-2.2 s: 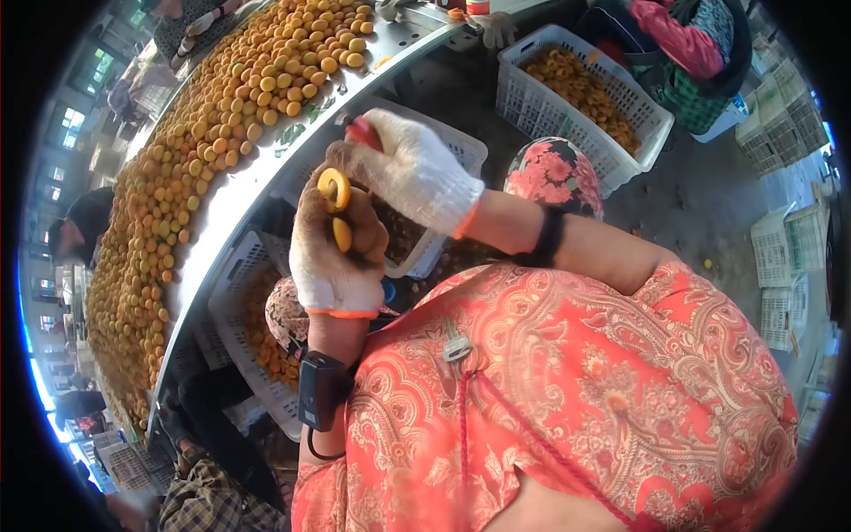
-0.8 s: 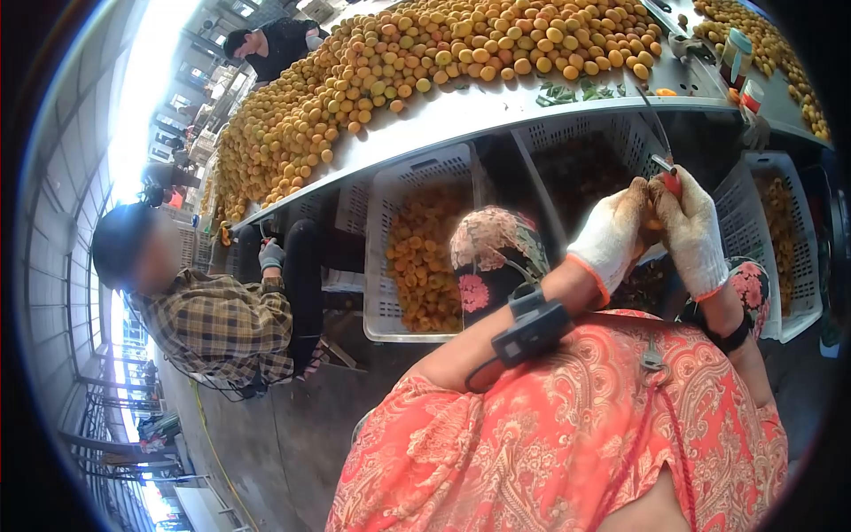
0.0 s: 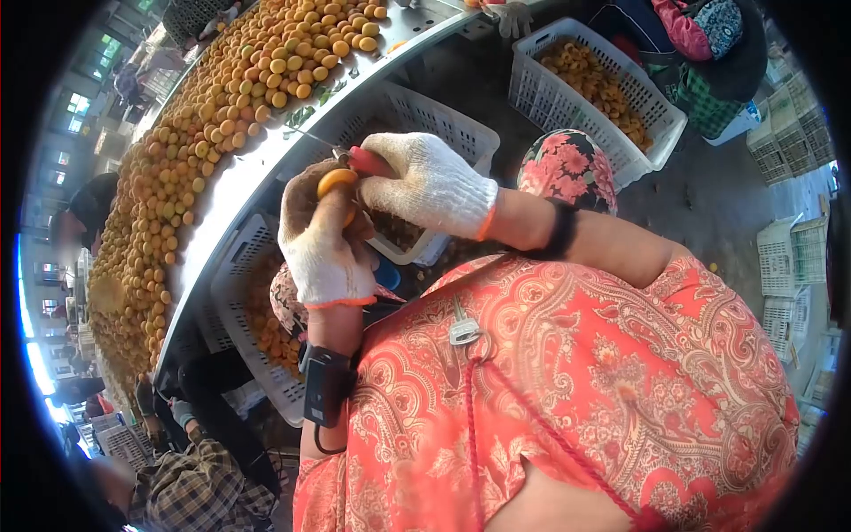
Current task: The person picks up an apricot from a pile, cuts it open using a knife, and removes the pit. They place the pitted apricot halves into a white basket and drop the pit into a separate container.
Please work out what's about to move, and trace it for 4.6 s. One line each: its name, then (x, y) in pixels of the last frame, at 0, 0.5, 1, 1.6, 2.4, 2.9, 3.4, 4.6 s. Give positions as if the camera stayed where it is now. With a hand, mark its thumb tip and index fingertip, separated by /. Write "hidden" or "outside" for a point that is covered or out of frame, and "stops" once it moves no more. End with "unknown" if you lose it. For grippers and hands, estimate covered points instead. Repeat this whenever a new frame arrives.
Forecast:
red-handled curved knife: (340, 153) (339, 161) (408, 147) (423, 137) (376, 149) (373, 170) (367, 178) (387, 101)
orange apricot: (338, 188) (313, 234) hidden hidden hidden hidden hidden hidden
orange apricot: hidden hidden hidden hidden (311, 131) (312, 144) (312, 138) (346, 169)
left hand: (342, 185)/(335, 167) (309, 237)/(310, 209) (185, 279)/(181, 269) (306, 100)/(308, 92) (317, 145)/(307, 108) (324, 151)/(305, 126) (303, 141)/(309, 119) (332, 176)/(344, 141)
right hand: (363, 186)/(362, 168) (362, 208)/(356, 201) (414, 171)/(423, 170) (425, 151)/(436, 160) (378, 167)/(395, 174) (373, 192)/(392, 195) (372, 200)/(390, 187) (372, 139)/(369, 141)

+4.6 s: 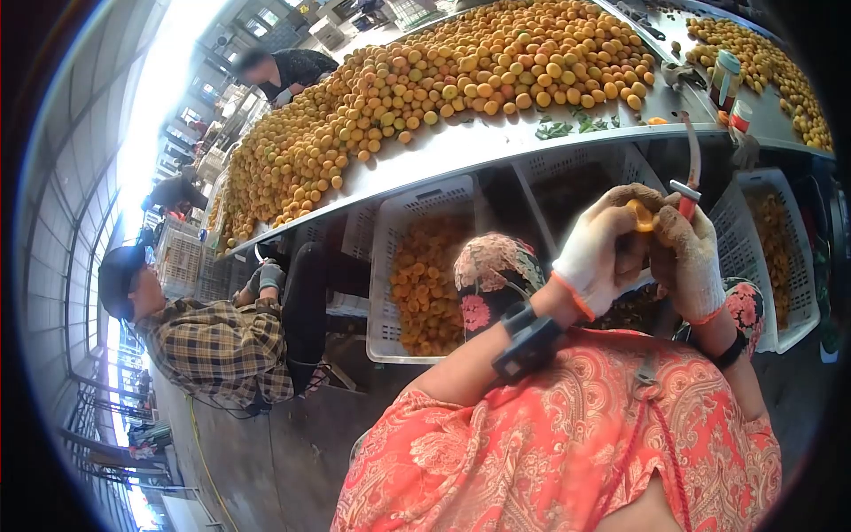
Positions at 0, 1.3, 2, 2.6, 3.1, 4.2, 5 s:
red-handled curved knife: (686, 190) (660, 203) (681, 195) (674, 195) (662, 205) (681, 203) (712, 196)
orange apricot: (640, 215) hidden (662, 232) (590, 229) (440, 236) hidden hidden
bunch of green leaves: (558, 128) (558, 128) (558, 128) (558, 128) (558, 128) (610, 125) (750, 212)
left hand: (639, 217)/(653, 198) (645, 232)/(642, 214) (653, 243)/(651, 224) (595, 190)/(604, 203) (438, 229)/(438, 225) (605, 129)/(611, 127) (699, 139)/(695, 127)
right hand: (665, 208)/(658, 207) (649, 220)/(639, 210) (674, 209)/(656, 224) (658, 210)/(650, 226) (654, 215)/(646, 228) (676, 210)/(671, 218) (699, 204)/(694, 199)

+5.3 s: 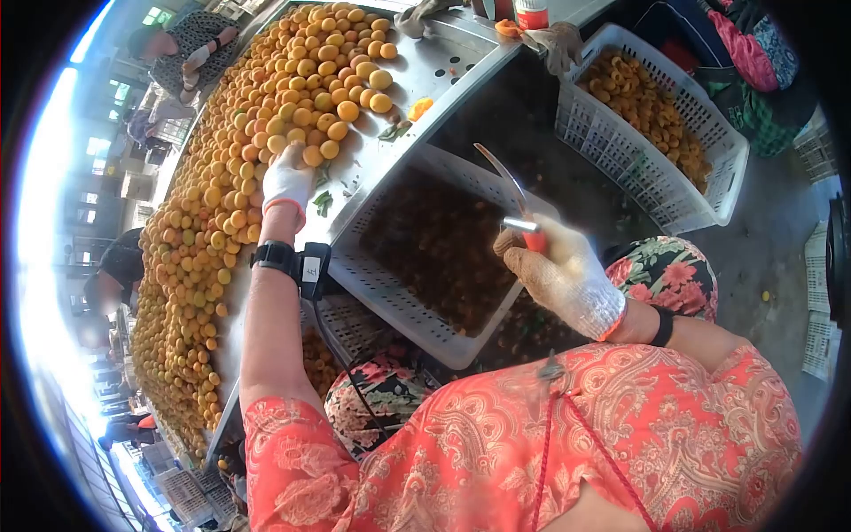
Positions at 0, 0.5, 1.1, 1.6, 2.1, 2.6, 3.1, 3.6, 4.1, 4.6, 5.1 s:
red-handled curved knife: (523, 222) (499, 228) (454, 354) (451, 468) (436, 440) (362, 506) outside outside outside (387, 470) (397, 343)
orange apricot: hidden hidden (315, 359) (367, 498) (364, 524) (311, 527) outside outside outside (399, 486) (407, 434)
left hand: (311, 166)/(304, 145) (326, 176)/(329, 160) (311, 394)/(290, 311) (394, 522)/(343, 460) outside/(373, 503) outside/(283, 511) outside outside outside (426, 514)/(373, 461) (400, 409)/(388, 359)
right hand: (510, 256)/(505, 255) (489, 261)/(491, 260) (467, 386)/(476, 364) (461, 497)/(475, 460) (449, 459)/(429, 416) (381, 516)/(382, 504) outside outside outside (382, 488)/(356, 452) (394, 371)/(372, 346)

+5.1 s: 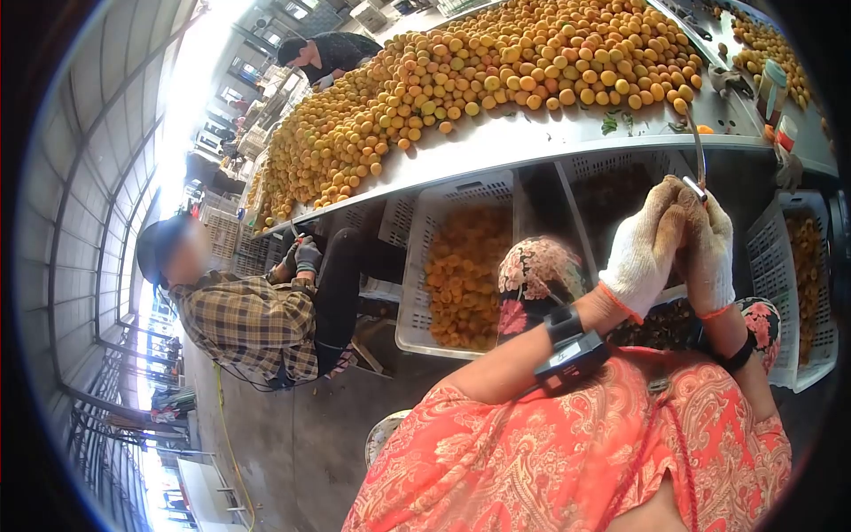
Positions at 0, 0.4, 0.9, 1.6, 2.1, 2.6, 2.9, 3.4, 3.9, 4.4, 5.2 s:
red-handled curved knife: (697, 185) (682, 181) (677, 200) (731, 210) (694, 240) (686, 270) (699, 277) (754, 229) (754, 225) (820, 240) (779, 216)
orange apricot: (669, 232) (666, 229) (677, 243) (693, 270) (684, 292) (674, 313) (677, 318) (682, 297) (689, 280) (699, 294) hidden
left hand: (678, 214)/(681, 192) (656, 194)/(667, 185) (659, 206)/(674, 222) (679, 233)/(688, 274) (667, 240)/(686, 261) (685, 266)/(689, 306) (683, 264)/(699, 304) (673, 247)/(693, 261) (697, 295)/(703, 249) (707, 311)/(709, 269) (699, 288)/(710, 263)
right hand: (688, 194)/(673, 183) (670, 188)/(663, 191) (666, 223)/(671, 221) (725, 230)/(698, 239) (688, 265)/(693, 259) (685, 290)/(696, 273) (696, 301)/(704, 287) (736, 243)/(720, 254) (733, 222)/(726, 235) (809, 214)/(786, 257) (757, 188)/(756, 227)

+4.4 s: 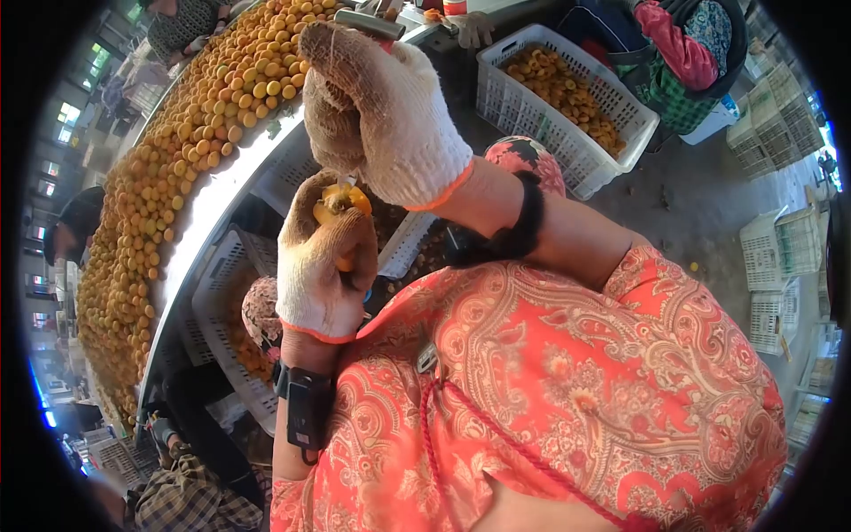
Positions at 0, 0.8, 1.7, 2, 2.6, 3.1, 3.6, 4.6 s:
red-handled curved knife: (368, 25) (396, 64) (310, 207) (296, 210) (395, 76) (356, 118) (367, 126) (434, 117)
orange apricot: (342, 207) hidden (338, 240) (319, 272) (243, 259) (206, 302) hidden hidden
left hand: (356, 214)/(343, 178) (364, 198)/(354, 170) (307, 207)/(331, 207) (291, 225)/(318, 217) (222, 271)/(244, 213) (197, 306)/(197, 282) (147, 231)/(147, 223) (328, 86)/(327, 79)
right hand: (312, 29)/(335, 90) (353, 68)/(371, 98) (326, 245)/(295, 208) (315, 240)/(306, 218) (392, 99)/(394, 91) (355, 144)/(366, 119) (370, 146)/(374, 142) (430, 126)/(434, 130)

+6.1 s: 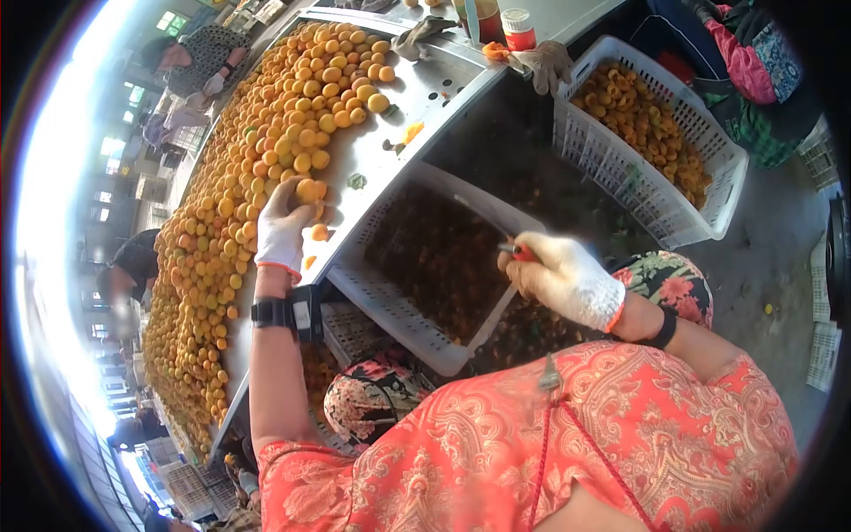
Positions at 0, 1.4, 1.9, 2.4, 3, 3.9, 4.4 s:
red-handled curved knife: (512, 246) (413, 422) (401, 422) (351, 442) (286, 493) (300, 517) (300, 512)
orange apricot: (310, 192) (359, 434) (354, 402) (303, 419) (262, 481) (273, 515) (274, 514)
left hand: (315, 210)/(306, 182) (370, 449)/(351, 416) (345, 466)/(312, 429) outside (277, 514)/(256, 500) (285, 523)/(262, 505) (289, 523)/(261, 503)
right hand: (513, 271)/(512, 270) (431, 444)/(443, 424) (405, 439)/(403, 422) (351, 455)/(365, 434) (294, 501)/(303, 497) (308, 529)/(314, 515) (309, 526)/(314, 510)

